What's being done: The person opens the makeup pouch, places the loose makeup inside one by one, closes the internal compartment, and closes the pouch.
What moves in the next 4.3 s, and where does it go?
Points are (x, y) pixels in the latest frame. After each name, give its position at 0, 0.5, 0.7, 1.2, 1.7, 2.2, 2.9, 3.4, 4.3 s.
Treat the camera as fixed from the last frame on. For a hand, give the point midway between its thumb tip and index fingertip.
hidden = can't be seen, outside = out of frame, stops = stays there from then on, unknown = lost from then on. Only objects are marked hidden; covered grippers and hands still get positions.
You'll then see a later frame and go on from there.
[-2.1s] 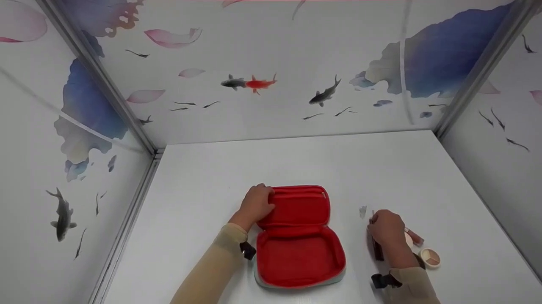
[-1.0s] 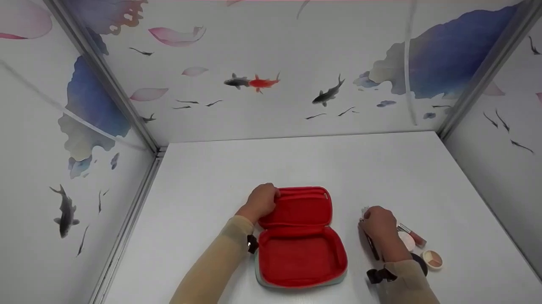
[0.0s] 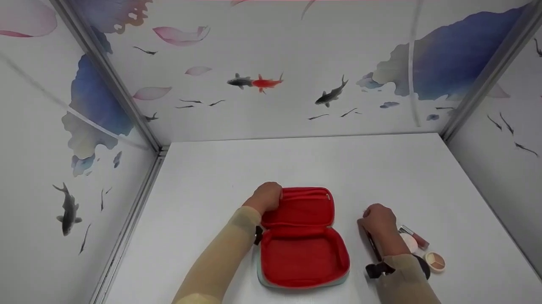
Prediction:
dark makeup pencil: (372, 242) (371, 243) (371, 243) (368, 241) (364, 223) (362, 204) (352, 189) (343, 189) (335, 192)
left hand: (280, 201) (281, 198) (282, 198) (282, 200) (281, 199) (283, 197) (292, 206) (293, 202) (296, 200)
right hand: (366, 221) (367, 222) (368, 222) (371, 221) (375, 206) (378, 190) (369, 178) (362, 179) (352, 184)

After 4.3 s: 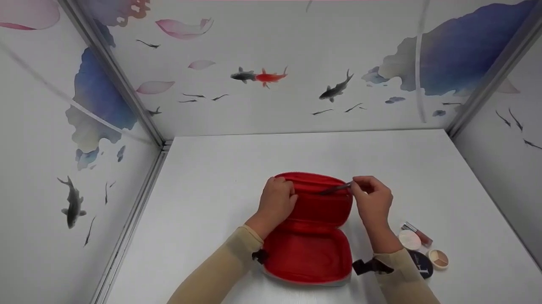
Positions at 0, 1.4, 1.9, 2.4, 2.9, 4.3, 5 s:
dark makeup pencil: (338, 188) (321, 194) (319, 196) (314, 197) (311, 197) hidden hidden
right hand: (356, 180) (337, 193) (333, 194) (332, 196) (331, 195) (378, 198) (385, 209)

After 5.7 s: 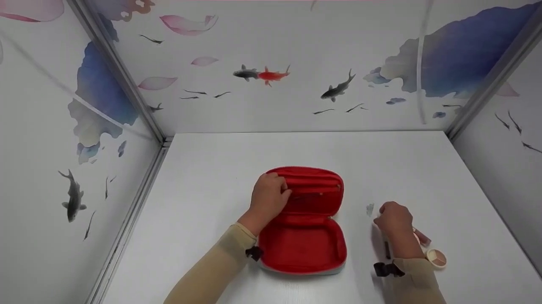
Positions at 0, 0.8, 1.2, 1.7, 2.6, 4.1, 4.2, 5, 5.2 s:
thin makeup brush with pale handle: (384, 236) (386, 234) (382, 231) (378, 231) (372, 223) (356, 190) (355, 188) (345, 174) (337, 173)
right hand: (383, 216) (386, 221) (386, 224) (384, 224) (374, 217) (363, 181) (362, 180) (352, 170) (344, 170)

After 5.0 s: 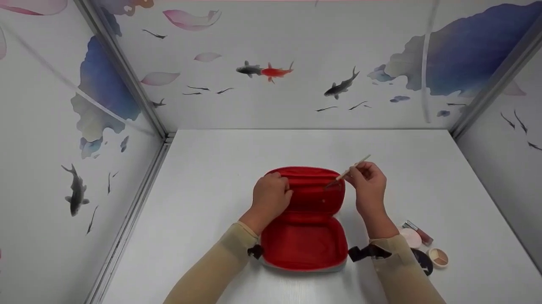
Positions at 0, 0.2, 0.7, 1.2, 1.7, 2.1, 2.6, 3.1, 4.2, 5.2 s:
thin makeup brush with pale handle: (347, 172) (339, 171) (326, 170) (318, 178) (313, 183) (311, 187) (311, 190) (310, 200) stops
left hand: (292, 192) (293, 191) (293, 192) (292, 193) (293, 193) (293, 193) (293, 194) (294, 193) (295, 181) (292, 177)
right hand: (354, 168) (347, 168) (334, 167) (323, 173) (315, 183) (313, 188) (313, 191) (316, 193) (324, 184) (334, 191)

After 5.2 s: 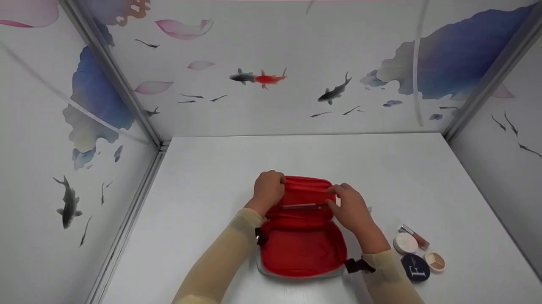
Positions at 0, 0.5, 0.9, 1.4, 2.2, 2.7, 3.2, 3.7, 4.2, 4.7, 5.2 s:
round powder jar with dark lid: (415, 268) (415, 268) (415, 268) (415, 268) (415, 268) (413, 268) (412, 268) (413, 270) (407, 263) (380, 242) (364, 231)
left hand: (287, 183) (278, 194) (269, 208) (270, 222) (270, 225) (271, 225) stops
right hand: (330, 197) (350, 206) (362, 212) (386, 219) (405, 241) (407, 257) (406, 264) (405, 268) (401, 262) (376, 245) (359, 232)

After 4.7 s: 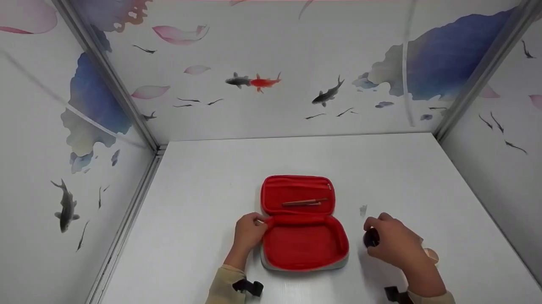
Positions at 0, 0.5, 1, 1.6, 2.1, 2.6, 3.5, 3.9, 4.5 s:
round powder jar with dark lid: (375, 238) (359, 227) (330, 222) (303, 214) (289, 222) (282, 229) (279, 232) stops
right hand: (371, 241) (354, 229) (327, 223) (299, 217) (286, 227) (278, 232) (276, 235) (276, 235) (281, 233)

